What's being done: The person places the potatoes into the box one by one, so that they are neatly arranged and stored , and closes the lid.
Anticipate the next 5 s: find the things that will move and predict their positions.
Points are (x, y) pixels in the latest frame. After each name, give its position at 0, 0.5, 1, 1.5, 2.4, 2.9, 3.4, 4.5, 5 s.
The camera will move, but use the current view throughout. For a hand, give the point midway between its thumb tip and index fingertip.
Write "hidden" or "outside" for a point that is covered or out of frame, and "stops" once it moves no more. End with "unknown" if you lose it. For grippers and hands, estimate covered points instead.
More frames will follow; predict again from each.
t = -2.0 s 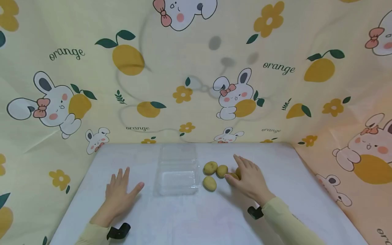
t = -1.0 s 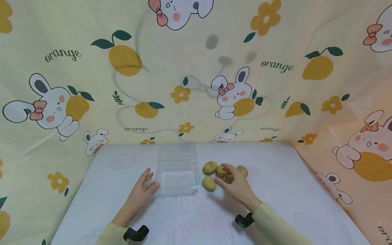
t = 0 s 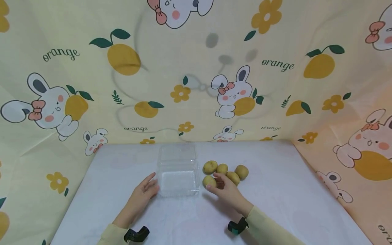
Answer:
pale yellow potato: (209, 182) (210, 182) (209, 182) (208, 182) (210, 172) (199, 164) (191, 163) (170, 173) (168, 176)
right hand: (214, 180) (214, 180) (211, 182) (212, 182) (214, 172) (203, 164) (196, 163) (175, 172) (174, 175)

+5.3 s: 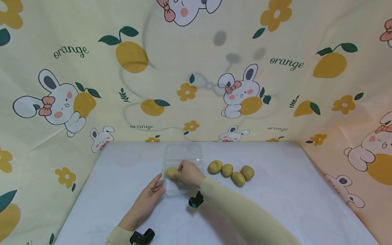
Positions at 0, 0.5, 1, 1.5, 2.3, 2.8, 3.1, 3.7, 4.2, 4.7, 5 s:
right hand: (179, 174) (182, 172) (200, 162) (224, 164) (249, 168) (254, 167) (254, 168) (252, 170) (251, 170) (251, 169) (257, 167)

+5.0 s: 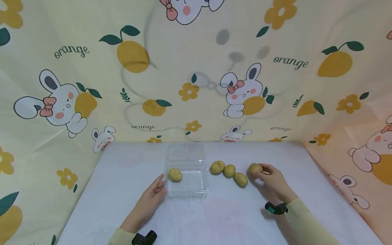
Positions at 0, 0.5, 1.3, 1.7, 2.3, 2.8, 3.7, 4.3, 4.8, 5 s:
round brownish potato: (255, 170) (254, 165) (233, 161) (222, 162) (205, 164) (192, 172) (188, 175) stops
right hand: (259, 168) (258, 163) (236, 160) (225, 160) (207, 163) (194, 171) (191, 173) (192, 172) (199, 165) (207, 163)

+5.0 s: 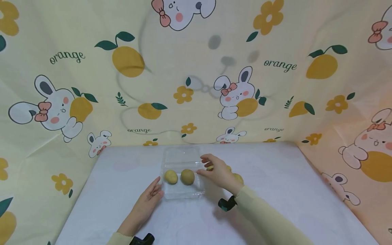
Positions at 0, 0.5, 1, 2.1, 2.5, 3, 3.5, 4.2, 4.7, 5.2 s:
right hand: (202, 164) (218, 164) (229, 167) (240, 174) (239, 176) (239, 178) (239, 179) (237, 179) (234, 180) (237, 177)

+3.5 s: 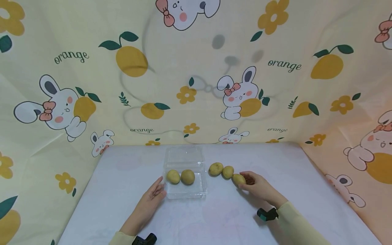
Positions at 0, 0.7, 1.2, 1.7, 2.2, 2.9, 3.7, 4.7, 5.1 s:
oblong yellow potato: (239, 180) (238, 181) (236, 181) (240, 178) (226, 171) (194, 176) (179, 181) (172, 187) (172, 187)
right hand: (242, 179) (239, 180) (237, 180) (240, 178) (226, 172) (194, 175) (180, 181) (174, 187) (176, 188)

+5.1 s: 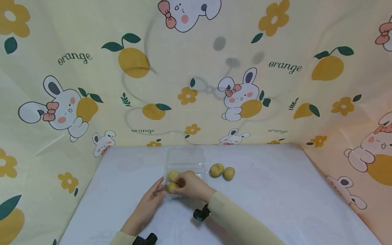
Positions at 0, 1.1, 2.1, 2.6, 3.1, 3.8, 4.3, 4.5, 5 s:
right hand: (177, 189) (210, 165) (234, 167) (235, 169) (234, 171) (232, 172) (232, 172) (232, 172) (236, 170)

